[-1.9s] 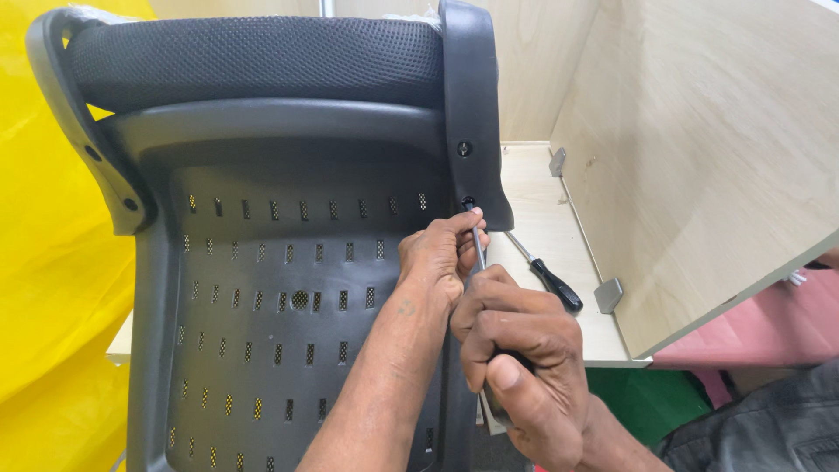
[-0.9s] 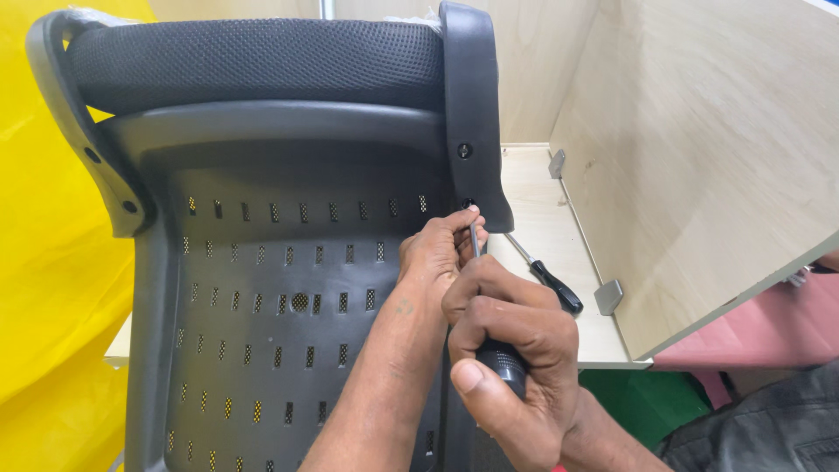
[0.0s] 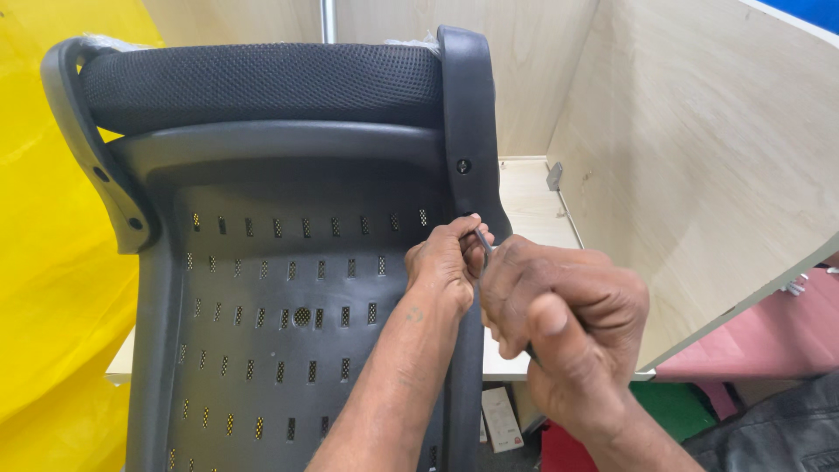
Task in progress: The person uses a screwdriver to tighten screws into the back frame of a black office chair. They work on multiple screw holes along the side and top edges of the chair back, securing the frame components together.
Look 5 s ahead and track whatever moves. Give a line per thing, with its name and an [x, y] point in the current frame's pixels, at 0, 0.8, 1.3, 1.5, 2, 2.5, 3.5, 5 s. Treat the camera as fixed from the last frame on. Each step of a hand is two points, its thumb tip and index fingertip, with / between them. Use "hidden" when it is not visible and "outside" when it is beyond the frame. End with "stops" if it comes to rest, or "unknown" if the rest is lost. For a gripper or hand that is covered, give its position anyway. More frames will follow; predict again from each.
black-handled screwdriver: [518, 308] [483, 316] [521, 300] [519, 311] [546, 298] [525, 290] [540, 257] [541, 249]
left hand: [474, 215]/[476, 223] [469, 210]/[473, 224] [470, 236]/[462, 202] [480, 238]/[496, 203] [462, 235]/[489, 227] [466, 234]/[488, 229] [475, 225]/[486, 225] [459, 216]/[479, 212]
right hand: [538, 299]/[521, 350] [550, 307]/[467, 316] [496, 296]/[493, 316] [489, 307]/[488, 324] [509, 283]/[517, 322] [481, 298]/[494, 298] [530, 241]/[527, 290] [506, 254]/[508, 257]

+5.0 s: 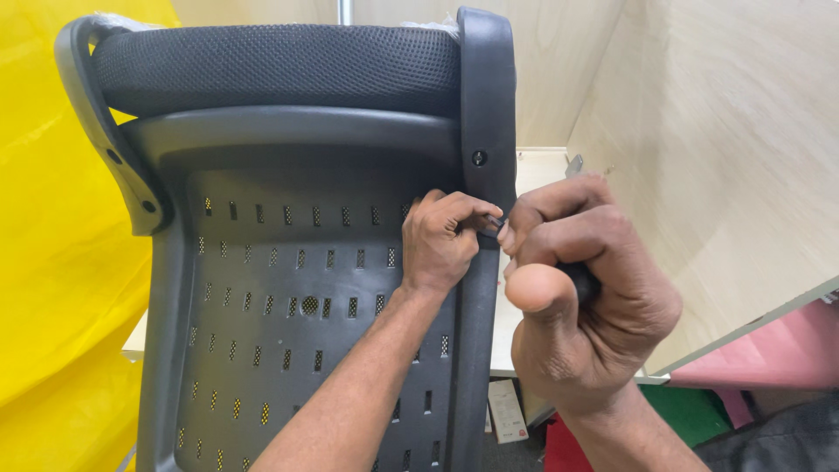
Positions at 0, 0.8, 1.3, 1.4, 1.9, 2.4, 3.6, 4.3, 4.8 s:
black-handled screwdriver: [564, 273] [525, 256] [527, 249] [549, 248] [519, 241] [526, 212] [489, 275] [469, 242] [506, 240]
left hand: [473, 215]/[495, 212] [474, 216]/[495, 211] [478, 214]/[494, 210] [479, 214]/[493, 211] [492, 221]/[502, 205] [479, 213]/[498, 207] [490, 211]/[477, 217] [488, 214]/[478, 215] [475, 218]/[494, 213]
right hand: [523, 282]/[525, 275] [553, 291]/[532, 284] [562, 230]/[533, 289] [545, 243]/[525, 270] [555, 281]/[525, 295] [534, 246]/[542, 212] [549, 222]/[514, 251] [504, 254]/[499, 279] [566, 230]/[533, 271]

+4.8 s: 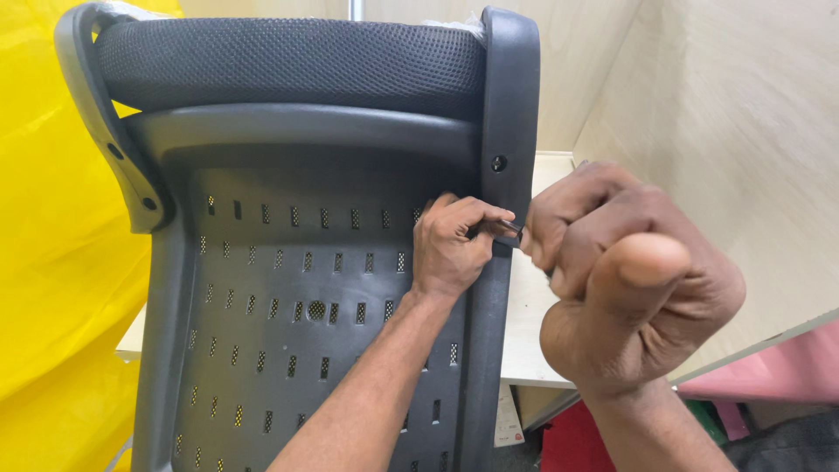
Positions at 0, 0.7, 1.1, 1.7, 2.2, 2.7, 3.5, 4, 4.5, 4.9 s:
black-handled screwdriver: [553, 260] [573, 275] [540, 234] [525, 255] [528, 236] [545, 248] [568, 255] [546, 221] [522, 242] [512, 248]
left hand: [489, 222]/[510, 217] [495, 220]/[506, 215] [499, 220]/[514, 210] [497, 224]/[509, 214] [503, 220]/[508, 210] [509, 215]/[501, 223] [511, 218]/[494, 219] [503, 216]/[491, 218] [501, 216]/[491, 219] [501, 217]/[484, 220]
right hand: [641, 259]/[575, 291] [633, 236]/[575, 303] [570, 246]/[555, 234] [579, 294]/[557, 331] [540, 275]/[554, 245] [555, 251]/[560, 246] [585, 294]/[568, 254] [491, 254]/[618, 202] [495, 303]/[569, 231] [477, 299]/[518, 264]

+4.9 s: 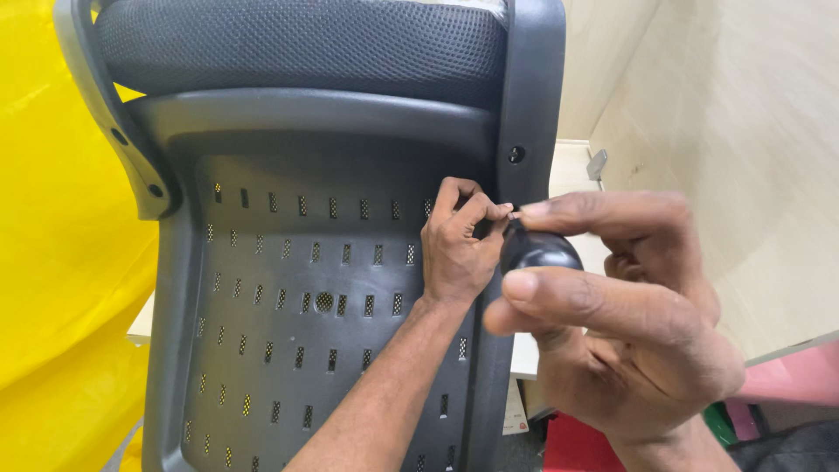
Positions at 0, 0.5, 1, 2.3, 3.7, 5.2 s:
black-handled screwdriver: [535, 253] [532, 267] [515, 272] [528, 250] [549, 238] [520, 266]
left hand: [515, 212]/[497, 215] [512, 220]/[527, 205] [514, 226]/[518, 205] [506, 216]/[512, 200] [512, 217]/[514, 200] [511, 217]/[514, 210]
right hand: [494, 306]/[542, 271] [457, 378]/[525, 313] [483, 325]/[498, 299] [457, 321]/[519, 280] [477, 329]/[547, 251] [449, 348]/[504, 287]

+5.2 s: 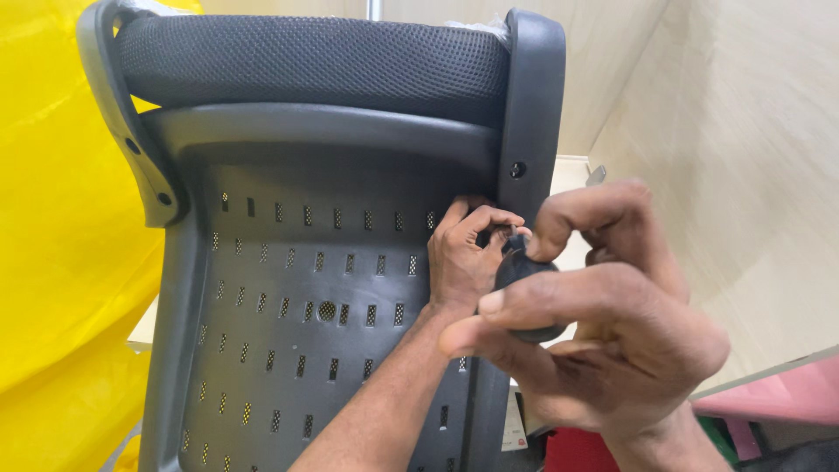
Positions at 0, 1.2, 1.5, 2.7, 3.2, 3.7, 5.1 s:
black-handled screwdriver: [524, 275] [525, 244] [510, 264] [502, 249] [527, 239] [558, 238] [569, 231]
left hand: [512, 230]/[516, 224] [525, 233]/[504, 215] [520, 237]/[504, 229] [523, 247]/[505, 229] [525, 244]/[519, 209] [516, 228]/[516, 217] [522, 230]/[494, 213]
right hand: [456, 353]/[510, 295] [490, 307]/[489, 271] [459, 319]/[467, 287] [461, 294]/[473, 266] [459, 295]/[506, 241] [500, 316]/[572, 246] [537, 259]/[590, 215]

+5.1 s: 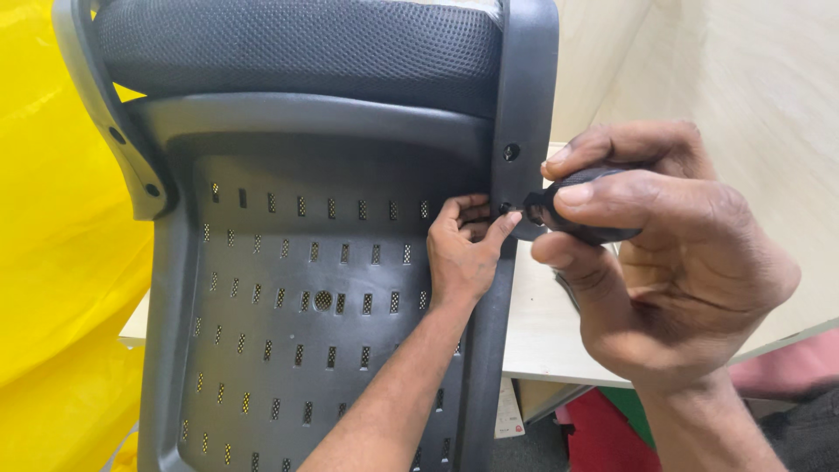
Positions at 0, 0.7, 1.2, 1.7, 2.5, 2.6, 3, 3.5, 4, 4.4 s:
black-handled screwdriver: [564, 208] [587, 185] [573, 202] [553, 213] [498, 184] [481, 195] [458, 214] [450, 229] [459, 234] [470, 229]
left hand: [516, 215]/[488, 198] [514, 216]/[492, 201] [520, 217]/[504, 197] [511, 212]/[493, 193] [509, 214]/[497, 212] [506, 218]/[497, 211] [498, 219]/[494, 213] [512, 217]/[498, 205] [509, 228]/[498, 244] [508, 227]/[493, 220]
right hand: [531, 238]/[586, 190] [567, 207]/[631, 153] [542, 224]/[599, 166] [512, 234]/[578, 171] [510, 170]/[578, 135] [498, 183]/[556, 137] [469, 197]/[508, 169] [473, 199]/[501, 164] [490, 195]/[518, 165] [533, 176]/[556, 153]

